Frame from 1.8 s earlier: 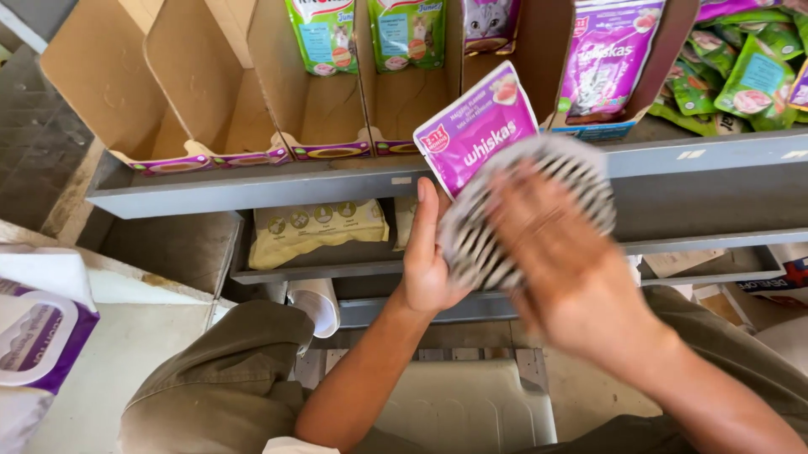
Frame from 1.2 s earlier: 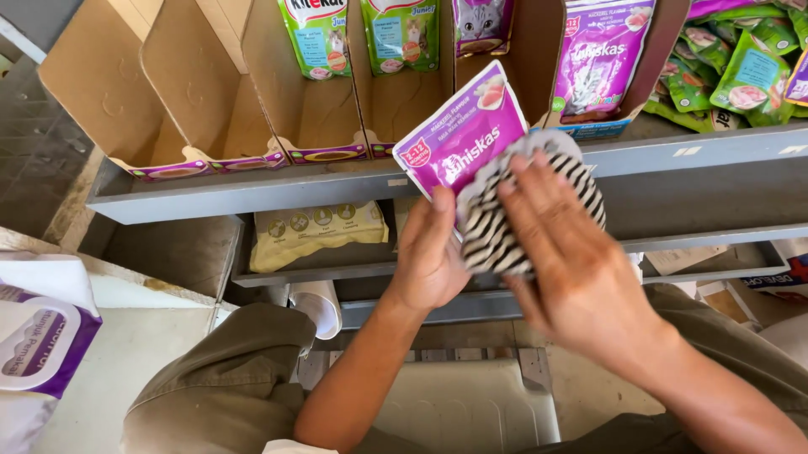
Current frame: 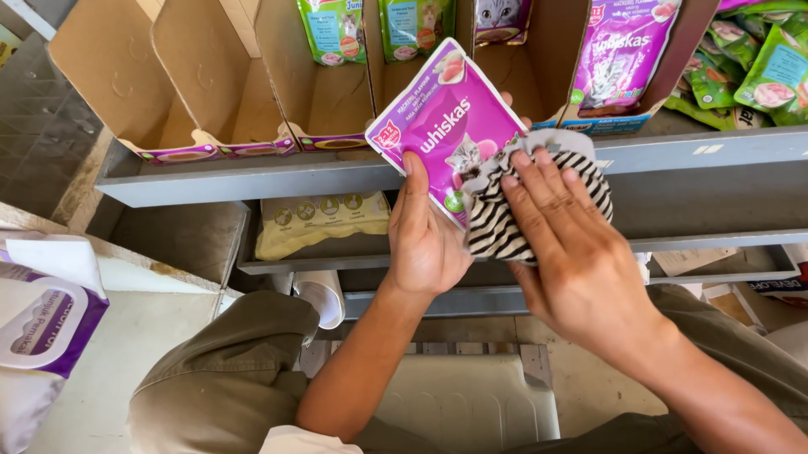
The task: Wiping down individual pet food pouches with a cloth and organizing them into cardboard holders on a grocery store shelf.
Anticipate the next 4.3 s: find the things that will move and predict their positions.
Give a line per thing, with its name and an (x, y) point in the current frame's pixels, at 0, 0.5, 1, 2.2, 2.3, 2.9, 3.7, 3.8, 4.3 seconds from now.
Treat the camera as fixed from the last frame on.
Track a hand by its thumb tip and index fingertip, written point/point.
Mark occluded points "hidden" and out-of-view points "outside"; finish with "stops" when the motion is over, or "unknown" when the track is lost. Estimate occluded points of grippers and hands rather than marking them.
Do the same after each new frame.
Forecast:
purple Whiskas Junior pouch: (454, 136) (456, 134) (456, 133) (454, 139) (454, 135) (458, 136) (446, 142) (460, 147) (528, 139)
black-and-white striped cloth: (533, 199) (506, 223) (517, 216) (512, 222) (506, 227) (514, 213) (535, 183) (581, 166) (523, 217)
left hand: (412, 157)/(465, 105) (406, 161)/(456, 114) (410, 156)/(471, 107) (410, 159)/(472, 105) (409, 161)/(461, 124) (414, 161)/(468, 119) (408, 158)/(461, 118) (418, 166)/(471, 118) (428, 195)/(524, 175)
right hand: (511, 266)/(507, 184) (503, 279)/(486, 202) (507, 286)/(487, 209) (507, 288)/(486, 207) (509, 282)/(487, 204) (519, 273)/(499, 190) (535, 246)/(513, 173) (575, 226)/(567, 144) (501, 278)/(491, 201)

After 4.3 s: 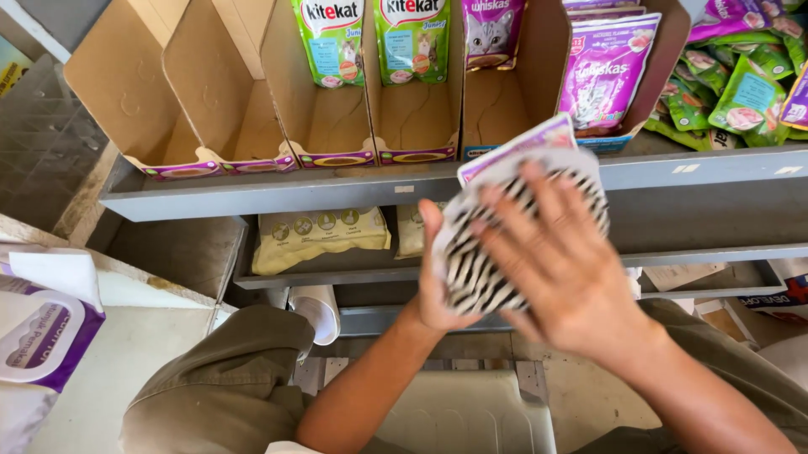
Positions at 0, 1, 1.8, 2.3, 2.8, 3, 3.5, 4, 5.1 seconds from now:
purple Whiskas Junior pouch: (520, 158) (518, 183) (490, 184) (521, 158) (502, 158) (501, 158) (524, 155) (490, 188) (526, 156)
black-and-white striped cloth: (515, 231) (601, 230) (529, 196) (506, 229) (522, 209) (520, 210) (513, 227) (545, 193) (502, 231)
left hand: (426, 210)/(517, 192) (498, 205)/(477, 133) (423, 200)/(510, 161) (429, 209)/(497, 189) (439, 210)/(508, 177) (436, 213)/(509, 178) (431, 212)/(502, 190) (424, 209)/(515, 171) (424, 211)/(495, 190)
right hand: (495, 289)/(485, 215) (550, 238)/(573, 238) (506, 234)/(527, 162) (487, 278)/(485, 208) (492, 265)/(506, 183) (501, 258)/(512, 186) (489, 281)/(491, 208) (507, 236)/(531, 164) (482, 283)/(480, 211)

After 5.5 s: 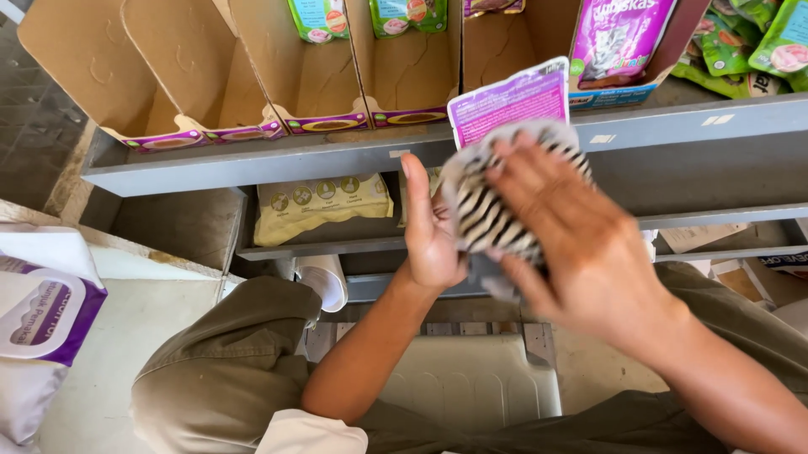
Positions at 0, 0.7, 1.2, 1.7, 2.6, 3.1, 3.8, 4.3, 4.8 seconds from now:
purple Whiskas Junior pouch: (514, 116) (493, 110) (494, 112) (496, 105) (499, 122) (484, 110) (453, 107) (441, 117) (460, 129)
black-and-white striped cloth: (511, 195) (519, 167) (508, 195) (511, 178) (494, 212) (512, 198) (492, 221) (517, 185) (548, 158)
left hand: (403, 164)/(507, 137) (418, 163)/(511, 131) (399, 154)/(488, 122) (401, 158)/(494, 124) (401, 164)/(488, 128) (429, 156)/(471, 122) (417, 144)/(456, 120) (411, 139)/(450, 102) (394, 136)/(475, 92)
right hand: (496, 240)/(507, 158) (498, 224)/(500, 141) (488, 256)/(489, 174) (500, 232)/(496, 152) (487, 262)/(480, 188) (501, 258)/(493, 180) (490, 274)/(465, 205) (498, 250)/(487, 179) (532, 219)/(522, 152)

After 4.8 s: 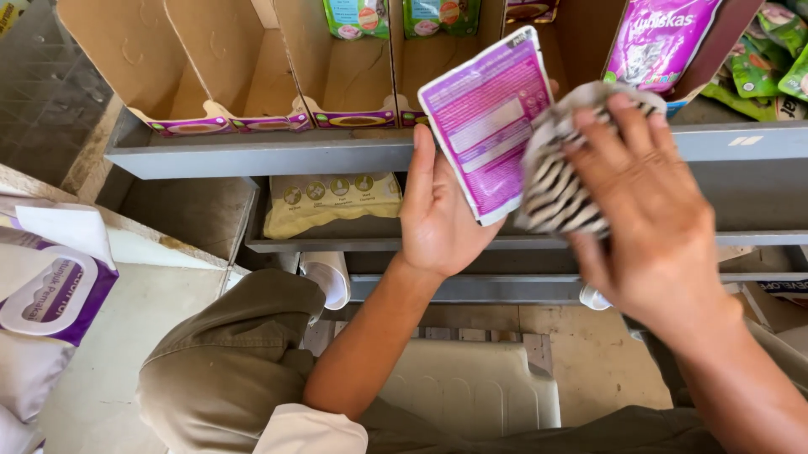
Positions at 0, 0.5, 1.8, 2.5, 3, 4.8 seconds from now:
purple Whiskas Junior pouch: (492, 126) (614, 99) outside (719, 29) (718, 31) (716, 21)
black-and-white striped cloth: (583, 161) (550, 186) (716, 144) (654, 156) (650, 145) (638, 152)
left hand: (425, 129)/(510, 90) (476, 176)/(541, 132) outside (688, 17)/outside (683, 44)/outside unknown
right hand: (559, 222)/(557, 153) (518, 248)/(533, 147) (721, 177)/(728, 84) (658, 184)/(690, 79) (653, 166)/(684, 82) (641, 171)/(681, 85)

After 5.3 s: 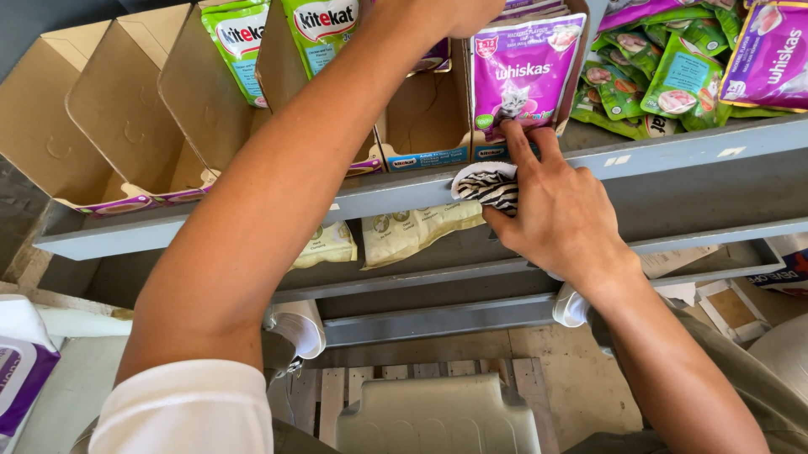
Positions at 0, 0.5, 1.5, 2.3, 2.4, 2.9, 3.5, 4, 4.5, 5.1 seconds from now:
black-and-white striped cloth: (489, 189) (490, 189) (493, 188) (593, 240) (598, 238) (550, 250) (509, 193) (469, 213) (485, 163) (333, 163)
gold-edged purple Whiskas pouch: (773, 57) (773, 57) (773, 57) outside outside outside outside (306, 174) (321, 147) (318, 88)
right hand: (495, 208)/(510, 117) (494, 209)/(510, 118) (498, 215)/(515, 140) (499, 212)/(511, 207) (503, 214)/(513, 207) (517, 222)/(516, 180) (510, 151)/(509, 132) (446, 202)/(455, 178) (535, 158)/(546, 96) (329, 205)/(314, 113)

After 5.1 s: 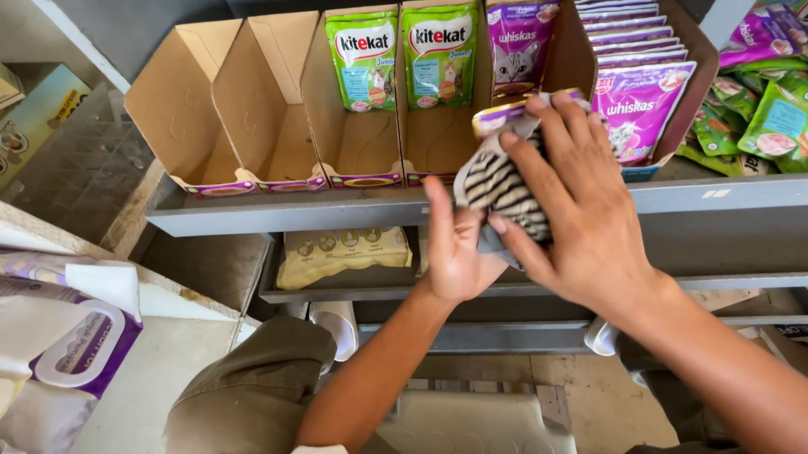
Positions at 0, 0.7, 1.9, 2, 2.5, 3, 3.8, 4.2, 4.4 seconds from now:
black-and-white striped cloth: (508, 187) (534, 125) (530, 126) (512, 130) (516, 126) (486, 135) (499, 140) (500, 131) (484, 161)
gold-edged purple Whiskas pouch: (518, 124) (510, 51) (485, 80) (478, 66) hidden hidden (476, 63) (488, 78) (495, 87)
left hand: (432, 181)/(523, 165) (421, 96)/(541, 87) (404, 105)/(518, 53) (410, 103)/(519, 78) (417, 106)/(528, 80) (397, 105)/(505, 77) (414, 114)/(459, 69) (414, 106)/(515, 87) (387, 101)/(505, 96)
right hand: (490, 222)/(503, 143) (495, 189)/(509, 110) (501, 158)/(524, 74) (478, 187)/(490, 109) (502, 152)/(520, 62) (483, 175)/(488, 90) (486, 189)/(483, 105) (495, 187)/(488, 99) (476, 216)/(467, 136)

